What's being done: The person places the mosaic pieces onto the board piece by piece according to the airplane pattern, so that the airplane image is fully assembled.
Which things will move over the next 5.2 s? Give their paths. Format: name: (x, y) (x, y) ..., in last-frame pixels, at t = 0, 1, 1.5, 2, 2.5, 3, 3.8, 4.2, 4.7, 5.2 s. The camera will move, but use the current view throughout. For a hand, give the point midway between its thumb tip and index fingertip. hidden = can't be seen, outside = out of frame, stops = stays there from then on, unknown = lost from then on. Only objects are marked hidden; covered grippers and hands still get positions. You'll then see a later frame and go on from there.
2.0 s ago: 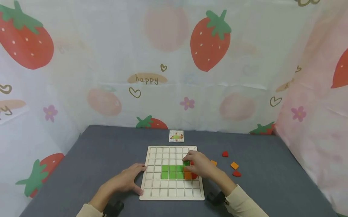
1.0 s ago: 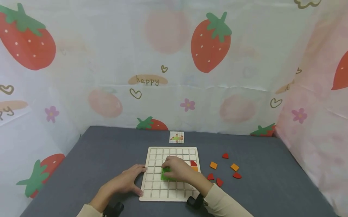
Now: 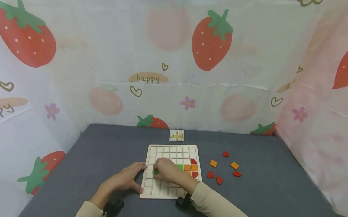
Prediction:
red quarter-circle tile: (226, 154) (226, 154) (226, 154) (226, 154) hidden hidden (224, 154) (223, 154) (222, 154) (213, 153)
right hand: (154, 170) (155, 168) (170, 157) (192, 150) (205, 146) (215, 149) (218, 152) (218, 152) (216, 152) (207, 152)

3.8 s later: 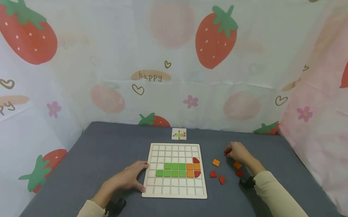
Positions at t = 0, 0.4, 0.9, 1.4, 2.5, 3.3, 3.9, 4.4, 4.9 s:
red quarter-circle tile: (226, 153) (226, 153) (224, 153) (216, 152) (179, 154) (164, 161) (159, 164) stops
right hand: (220, 151) (220, 151) (218, 151) (210, 151) (176, 154) (161, 159) (158, 163) (158, 163) (165, 159)

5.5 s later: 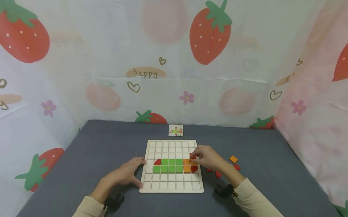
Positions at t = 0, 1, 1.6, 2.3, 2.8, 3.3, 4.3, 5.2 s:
red quarter-circle tile: (209, 170) (209, 169) (209, 168) (198, 165) (183, 161) (169, 162) (152, 168) (148, 169)
right hand: (188, 156) (203, 166) (203, 167) (194, 163) (178, 160) (166, 161) (150, 165) (148, 166)

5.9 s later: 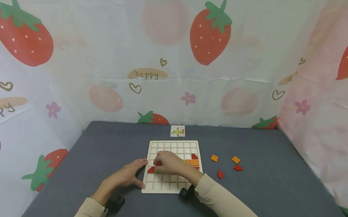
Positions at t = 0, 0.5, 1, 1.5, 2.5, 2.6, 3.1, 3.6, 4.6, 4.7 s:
orange square tile: (214, 158) (214, 158) (214, 158) (214, 158) (214, 157) (213, 157) (210, 155) (201, 151) (177, 154) (176, 154)
right hand: (155, 163) (183, 152) (203, 150) (208, 154) (209, 155) (208, 155) (204, 153) (195, 150) (173, 152) (172, 152)

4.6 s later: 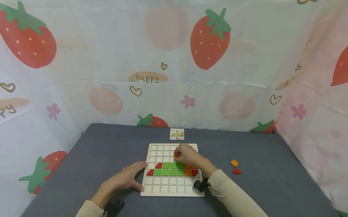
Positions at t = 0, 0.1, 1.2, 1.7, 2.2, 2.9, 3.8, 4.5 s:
right hand: (172, 154) (171, 155) (169, 156) (175, 154) (198, 152) (212, 167) (213, 174) (212, 176)

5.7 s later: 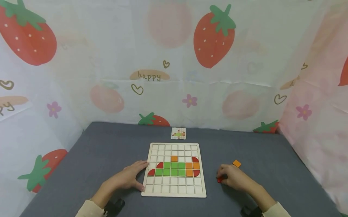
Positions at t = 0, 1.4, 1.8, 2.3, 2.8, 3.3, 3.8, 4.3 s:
red quarter-circle tile: (220, 180) (220, 173) (217, 166) (208, 159) (197, 154) (187, 150) (179, 151) (177, 151)
right hand: (214, 177) (213, 171) (210, 165) (202, 157) (192, 152) (183, 149) (176, 150) (173, 150)

